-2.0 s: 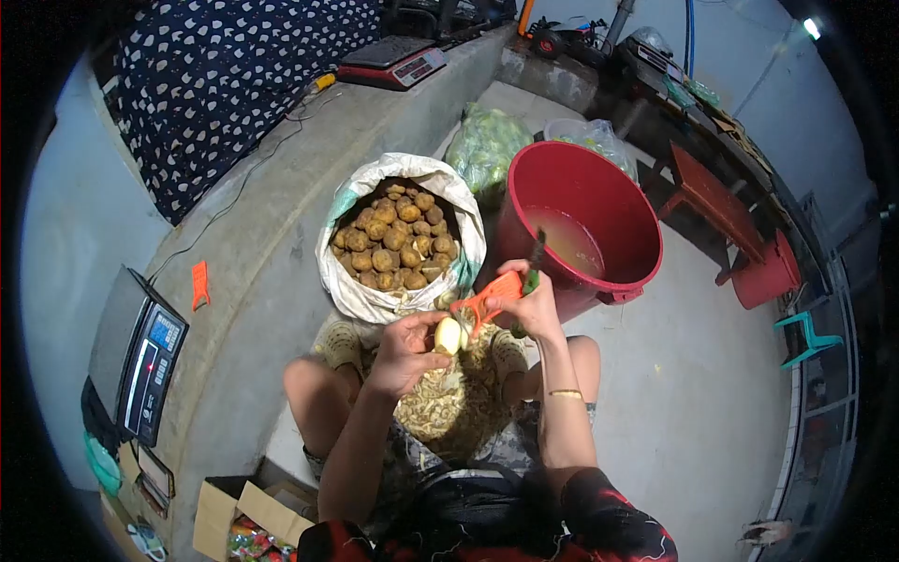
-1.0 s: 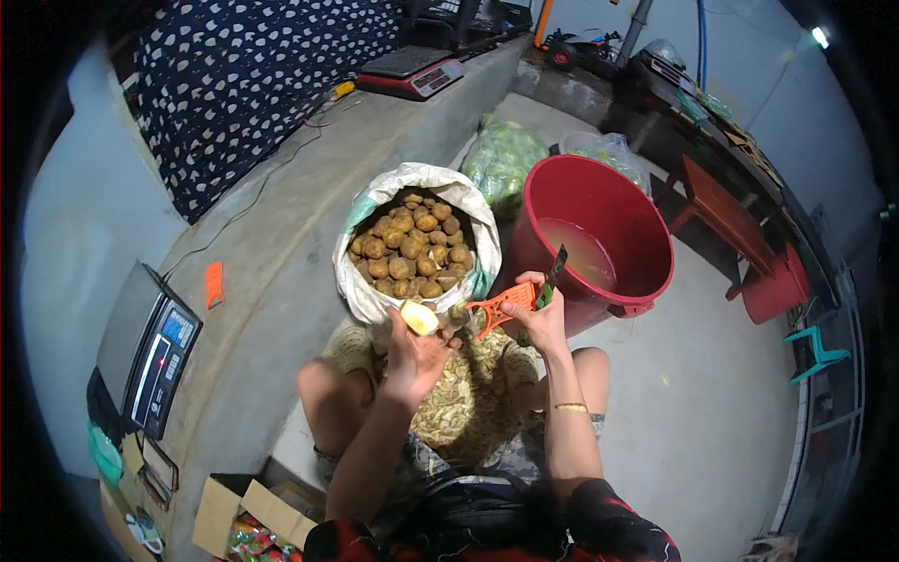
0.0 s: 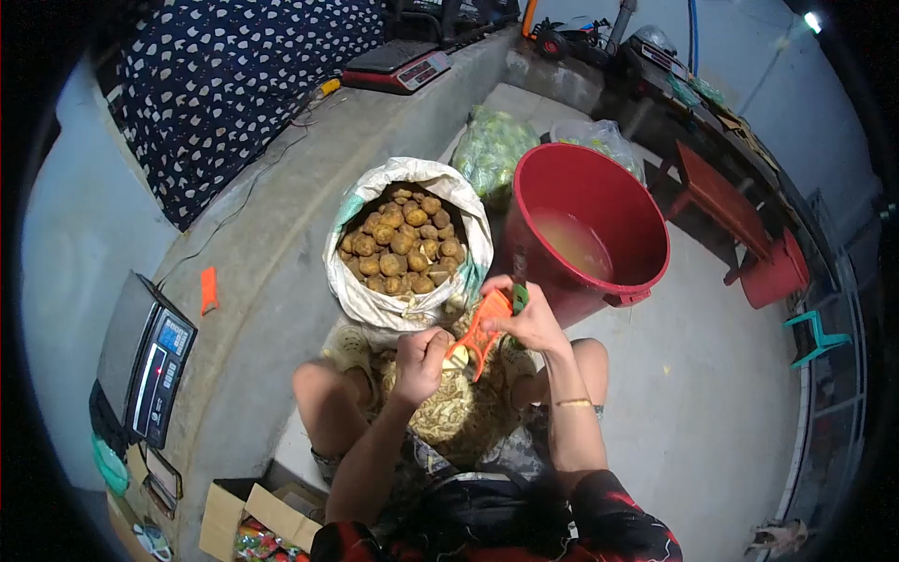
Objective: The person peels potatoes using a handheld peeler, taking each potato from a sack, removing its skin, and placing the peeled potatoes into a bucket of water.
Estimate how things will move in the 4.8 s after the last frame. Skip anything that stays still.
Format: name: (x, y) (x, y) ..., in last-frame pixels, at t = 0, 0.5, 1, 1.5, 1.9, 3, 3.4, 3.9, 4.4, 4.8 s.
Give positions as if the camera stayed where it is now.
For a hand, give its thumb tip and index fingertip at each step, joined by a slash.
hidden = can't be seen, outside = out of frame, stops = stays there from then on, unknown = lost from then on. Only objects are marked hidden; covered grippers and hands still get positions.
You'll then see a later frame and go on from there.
orange handheld peeler: (483, 326) (480, 315) (480, 306) (476, 304) (475, 310) (511, 304) (493, 310) (498, 309) (577, 296) (589, 294)
green-handled knife: (520, 295) (526, 290) (527, 283) (519, 290) (524, 290) (557, 279) (541, 285) (545, 286) (617, 284) (625, 287)
small potato: (455, 355) (442, 346) (406, 326) (434, 336) (432, 338) (421, 306) (446, 327) (457, 332) (497, 330) (566, 204)
left hand: (442, 333)/(448, 346) (427, 327)/(443, 329) (391, 307)/(410, 319) (422, 319)/(434, 331) (423, 320)/(432, 328) (420, 308)/(423, 299) (456, 333)/(439, 317) (466, 343)/(452, 327) (502, 340)/(495, 328) (526, 238)/(518, 232)
right hand: (479, 322)/(488, 298) (480, 310)/(496, 287) (483, 302)/(498, 284) (474, 301)/(491, 280) (476, 303)/(492, 283) (512, 301)/(527, 281) (493, 307)/(506, 284) (499, 305)/(516, 282) (582, 287)/(591, 269) (594, 287)/(601, 274)

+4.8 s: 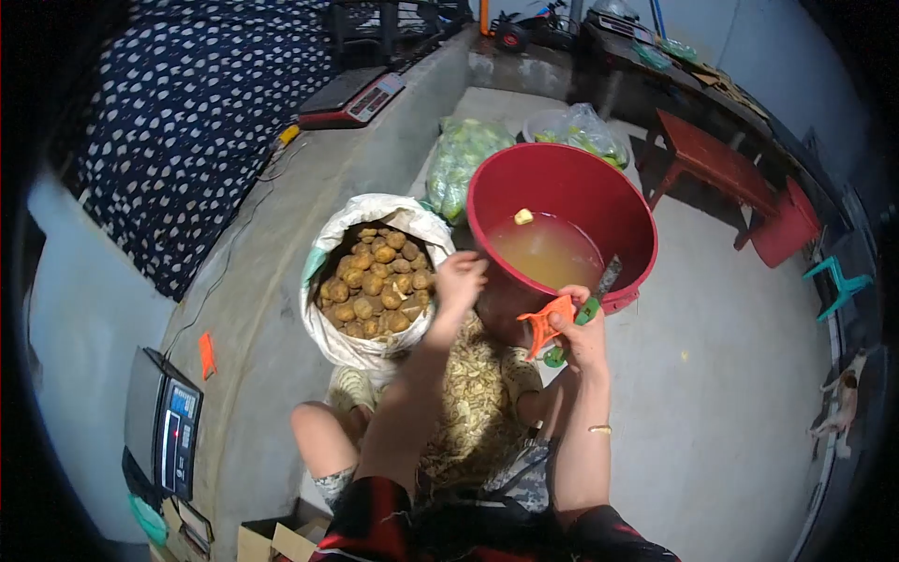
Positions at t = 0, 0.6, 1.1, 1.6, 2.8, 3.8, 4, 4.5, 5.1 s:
orange handheld peeler: (548, 322) (516, 324) (494, 322) (467, 323) (426, 372) (424, 371) (430, 357) (442, 347) (424, 368)
green-handled knife: (590, 306) (553, 296) (524, 294) (503, 294) (469, 351) (456, 342) (467, 329) (482, 314) (458, 338)
oval potato: hidden hidden (366, 253) (385, 290) (390, 390) (398, 387) stops
left hand: (484, 263)/(476, 257) (369, 271)/(350, 256) (390, 265)/(379, 247) (384, 300)/(382, 271) (389, 407)/(392, 372) (397, 407)/(395, 367) (391, 408)/(392, 370) (388, 407)/(389, 367) (390, 400)/(388, 365)
right hand: (549, 315)/(561, 295) (514, 319)/(525, 299) (491, 316)/(503, 299) (463, 324)/(484, 301) (417, 377)/(433, 343) (414, 378)/(428, 347) (423, 366)/(439, 336) (435, 353)/(451, 324) (417, 369)/(430, 339)

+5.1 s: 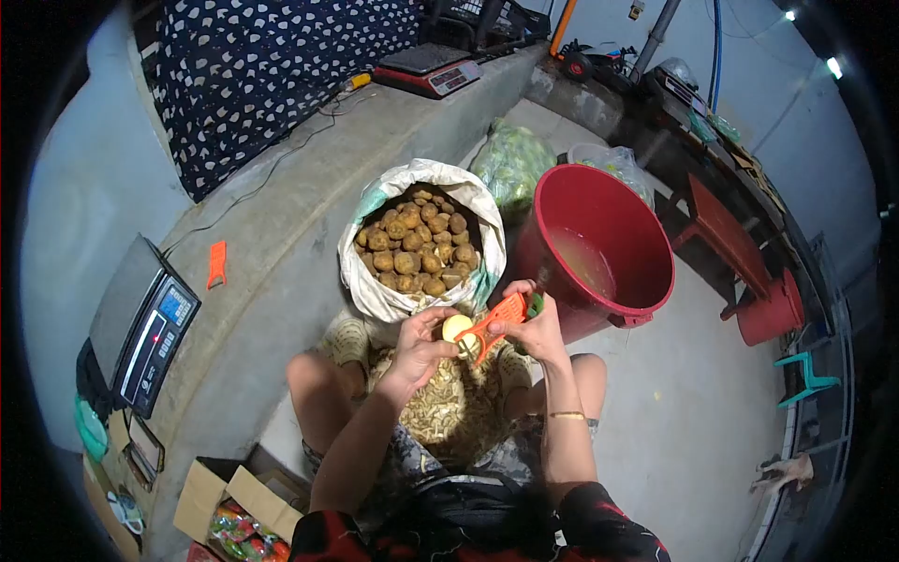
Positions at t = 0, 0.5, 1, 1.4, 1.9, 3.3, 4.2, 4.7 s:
orange handheld peeler: (496, 322) (501, 319) (507, 316) (504, 308) (499, 319) (499, 320) (516, 304) (509, 307)
green-handled knife: (537, 301) (543, 298) (550, 295) (546, 290) (538, 296) (538, 301) (563, 286) (551, 290)
right hand: (490, 321)/(509, 296) (493, 323)/(513, 298) (499, 317)/(518, 295) (497, 311)/(517, 291) (493, 321)/(512, 296) (490, 325)/(508, 299) (512, 304)/(531, 286) (502, 311)/(523, 289)

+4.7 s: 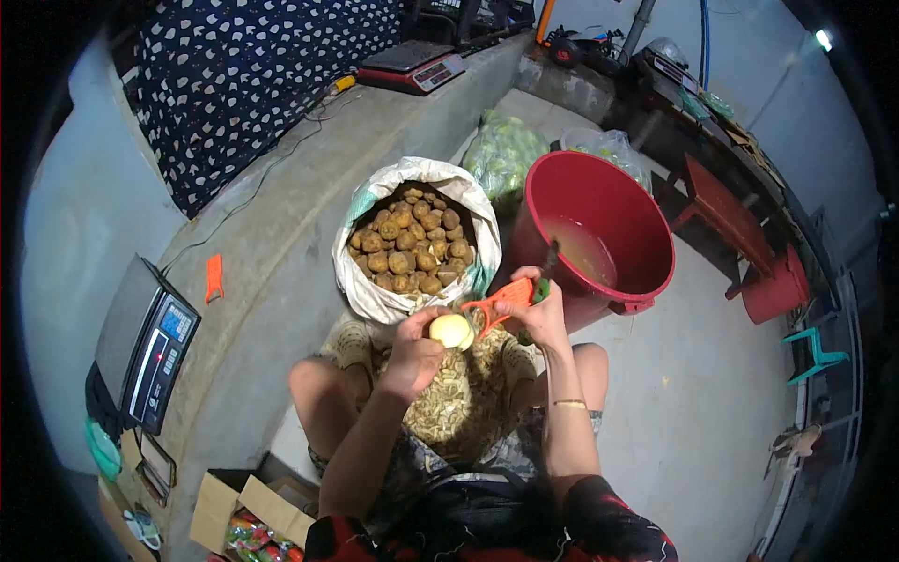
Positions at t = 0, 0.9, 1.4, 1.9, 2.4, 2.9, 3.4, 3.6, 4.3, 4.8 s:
orange handheld peeler: (501, 302) (513, 296) (483, 300) (488, 303) (488, 300) (472, 317) (482, 323) (483, 317) (582, 294) (580, 294)
green-handled knife: (544, 282) (561, 279) (530, 286) (533, 285) (534, 289) (521, 295) (524, 297) (532, 291) (614, 289) (617, 287)
oval potato: (449, 330) (452, 313) (429, 331) (441, 337) (432, 333) (424, 328) (445, 343) (438, 342) (554, 216) hidden
left hand: (441, 347)/(450, 313) (435, 327)/(451, 297) (408, 313)/(410, 298) (418, 317)/(416, 301) (422, 316)/(413, 305) (411, 309)/(422, 311) (439, 324)/(447, 334) (433, 320)/(444, 327) (533, 226)/(544, 235) (449, 243)/(447, 234)
right hand: (495, 306)/(515, 283) (510, 292)/(528, 272) (482, 297)/(499, 279) (486, 303)/(502, 284) (489, 296)/(510, 279) (473, 315)/(490, 290) (481, 318)/(493, 297) (485, 308)/(499, 288) (588, 285)/(596, 270) (584, 287)/(596, 274)

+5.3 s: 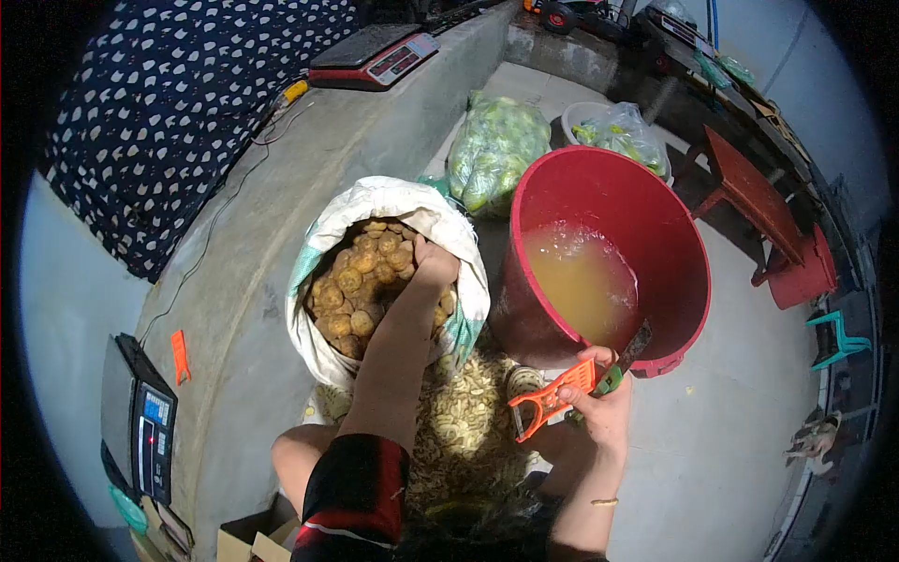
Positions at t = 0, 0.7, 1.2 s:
left hand: (458, 257)/(452, 235) (452, 264)/(445, 250) (427, 268)/(424, 253)

